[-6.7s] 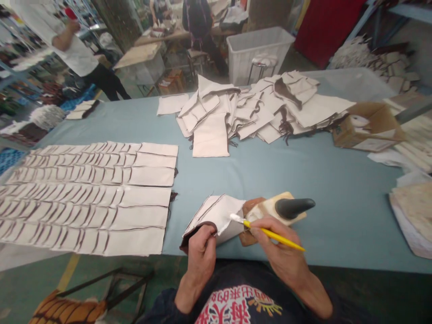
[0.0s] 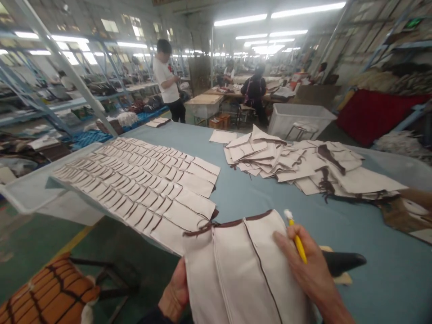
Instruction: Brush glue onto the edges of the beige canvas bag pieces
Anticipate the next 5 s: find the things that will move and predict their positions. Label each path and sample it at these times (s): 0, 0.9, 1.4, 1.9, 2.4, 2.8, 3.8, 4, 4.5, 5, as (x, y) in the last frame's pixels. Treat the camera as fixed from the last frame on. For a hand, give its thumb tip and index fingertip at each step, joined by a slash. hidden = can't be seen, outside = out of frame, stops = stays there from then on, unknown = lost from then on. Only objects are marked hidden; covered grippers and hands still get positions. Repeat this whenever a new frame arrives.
yellow-handled glue brush: (296, 238) outside outside outside (323, 288) (302, 270) (325, 296) (314, 293) (312, 311) (318, 322)
beige canvas bag piece: (243, 274) outside outside outside (252, 313) (242, 299) (248, 295) (248, 296) (248, 299) (253, 300)
left hand: (203, 248)/(215, 252) outside outside outside outside (247, 308)/(240, 321) (254, 305)/(247, 320) (252, 307)/(247, 321) (250, 308)/outside (250, 302)/(256, 308)
right hand: (275, 238)/(290, 249) outside outside (375, 317)/(350, 314) (324, 278)/(312, 284) (297, 259)/(292, 268) (325, 287)/(313, 289) (308, 284)/(302, 282) (308, 310)/(297, 297) outside/(305, 317)

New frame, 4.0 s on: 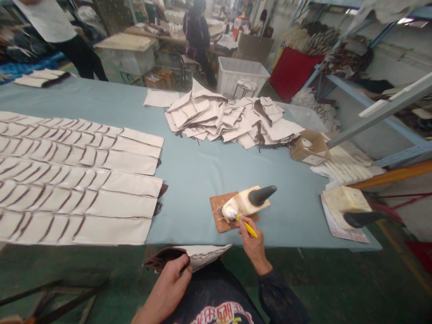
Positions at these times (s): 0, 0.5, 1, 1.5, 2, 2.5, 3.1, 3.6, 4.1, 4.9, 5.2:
yellow-handled glue brush: (246, 225) (244, 238) (246, 244) (257, 273) (240, 285) (235, 301) (261, 295) (252, 296) (248, 301) (252, 275) (227, 266)
beige canvas bag piece: (192, 257) (193, 258) (195, 259) (195, 264) (181, 272) (187, 278) (190, 271) (189, 266) (187, 266) (207, 284) (205, 295)
left hand: (196, 264)/(192, 276) (194, 265)/(193, 278) (190, 263)/(199, 262) (182, 270)/(193, 257) (175, 302)/(195, 281) (179, 312)/(200, 293) (184, 304)/(200, 294) (184, 297)/(197, 296) (184, 294)/(197, 290) (190, 280)/(198, 265) (196, 292)/(205, 275)
right hand: (241, 221)/(239, 220) (242, 239)/(235, 233) (250, 249)/(239, 245) (244, 264)/(239, 268) (234, 270)/(226, 279) (236, 287)/(229, 299) (249, 286)/(244, 301) (239, 285)/(237, 299) (235, 283)/(232, 299) (246, 264)/(237, 276) (219, 263)/(215, 269)

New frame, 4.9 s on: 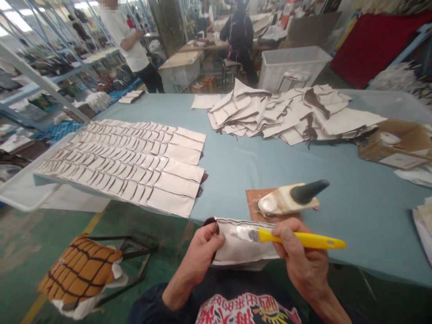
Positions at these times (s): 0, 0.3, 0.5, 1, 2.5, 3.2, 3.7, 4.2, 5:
yellow-handled glue brush: (289, 238) (264, 229) (283, 228) (257, 231) (251, 197) (289, 259) (276, 255) (288, 223) (276, 225)
beige canvas bag piece: (243, 244) (242, 249) (246, 248) (240, 252) (224, 237) (237, 234) (238, 229) (241, 229) (242, 237)
left hand: (230, 235)/(235, 230) (235, 243)/(242, 237) (230, 242)/(238, 236) (228, 243)/(236, 238) (221, 258)/(218, 273) (225, 251)/(239, 260) (227, 244)/(233, 256) (234, 228)/(240, 226) (232, 230)/(237, 229)
right hand: (283, 227)/(273, 238) (256, 224)/(252, 230) (267, 220)/(261, 227) (249, 225)/(246, 233) (245, 195)/(242, 196) (272, 248)/(263, 258) (267, 243)/(259, 255) (277, 214)/(269, 225) (257, 217)/(251, 223)

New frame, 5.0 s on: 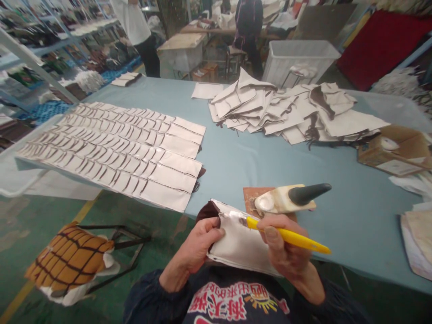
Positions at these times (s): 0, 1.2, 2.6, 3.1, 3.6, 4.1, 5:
yellow-handled glue brush: (278, 232) (255, 198) (279, 290) (282, 236) (280, 251) (277, 243) (252, 221)
beige canvas bag piece: (240, 240) (231, 236) (229, 234) (246, 267) (245, 268) (244, 265) (234, 250)
left hand: (230, 233)/(235, 231) (214, 243)/(221, 245) (224, 246)/(230, 260) (234, 243)/(235, 238) (230, 241)/(234, 238) (227, 237)/(231, 235) (224, 230)/(228, 229)
right hand: (258, 222)/(252, 228) (249, 196)/(244, 196) (266, 276)/(259, 287) (280, 224)/(267, 237) (266, 243)/(255, 246) (267, 238)/(257, 243) (247, 218)/(239, 223)

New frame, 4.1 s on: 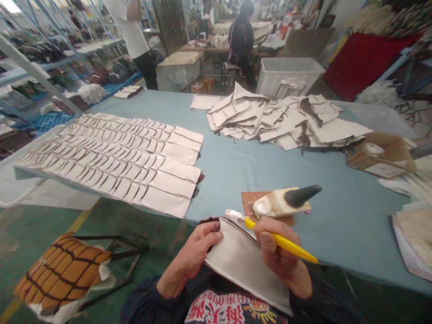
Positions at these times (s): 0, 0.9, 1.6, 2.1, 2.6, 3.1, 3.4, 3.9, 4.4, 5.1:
yellow-handled glue brush: (271, 236) (248, 218) (253, 205) (268, 223) (312, 262) (284, 279) (285, 270) (286, 241) (293, 253) (263, 233)
beige canvas bag piece: (243, 262) (233, 248) (236, 237) (228, 237) (234, 227) (233, 229) (234, 230) (250, 257) (258, 271) (248, 256)
left hand: (226, 235)/(230, 234) (223, 229)/(227, 229) (216, 237)/(224, 242) (224, 254)/(220, 268) (227, 246)/(231, 260) (228, 247)/(234, 260) (227, 249)/(233, 263) (244, 250)/(249, 249) (239, 253)/(245, 249) (234, 240)/(238, 235)
right hand: (262, 231)/(254, 238) (244, 215)/(237, 221) (246, 203)/(241, 202) (261, 217)/(253, 220) (283, 248)/(273, 254) (272, 260)/(264, 270) (271, 256)/(264, 267) (279, 234)/(270, 242) (278, 243)/(269, 251) (257, 230)/(251, 238)

